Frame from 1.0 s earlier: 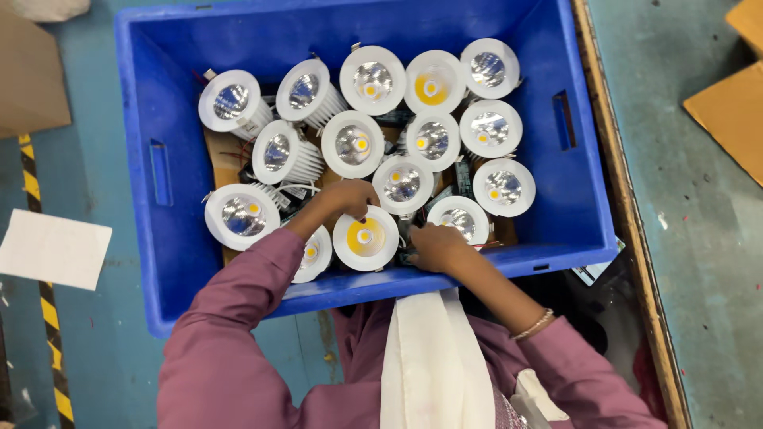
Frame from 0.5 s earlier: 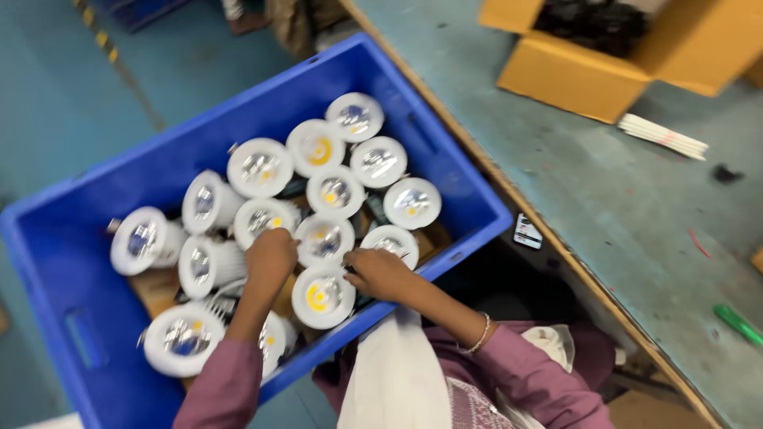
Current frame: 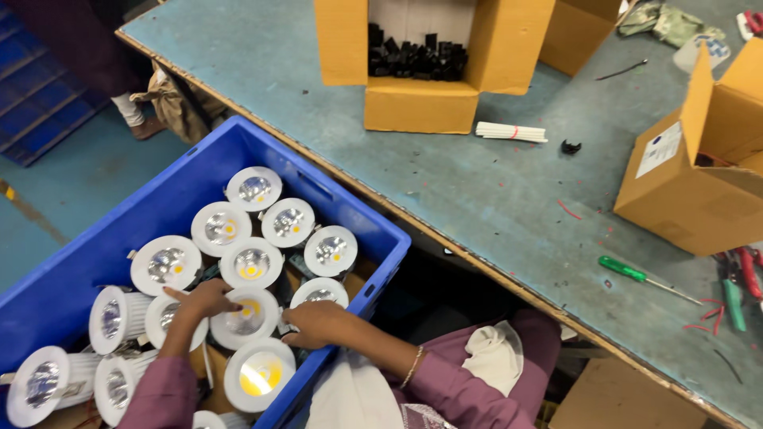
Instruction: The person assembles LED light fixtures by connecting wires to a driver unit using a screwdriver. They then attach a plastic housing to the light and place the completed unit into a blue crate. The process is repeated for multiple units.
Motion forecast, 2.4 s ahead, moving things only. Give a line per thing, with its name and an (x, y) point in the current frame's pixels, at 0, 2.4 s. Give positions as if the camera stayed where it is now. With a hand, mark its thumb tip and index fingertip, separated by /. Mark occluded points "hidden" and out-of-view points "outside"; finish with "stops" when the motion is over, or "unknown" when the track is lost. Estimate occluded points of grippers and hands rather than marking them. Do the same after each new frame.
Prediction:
right hand: (286, 344)/(288, 323) (546, 250)/(542, 247)

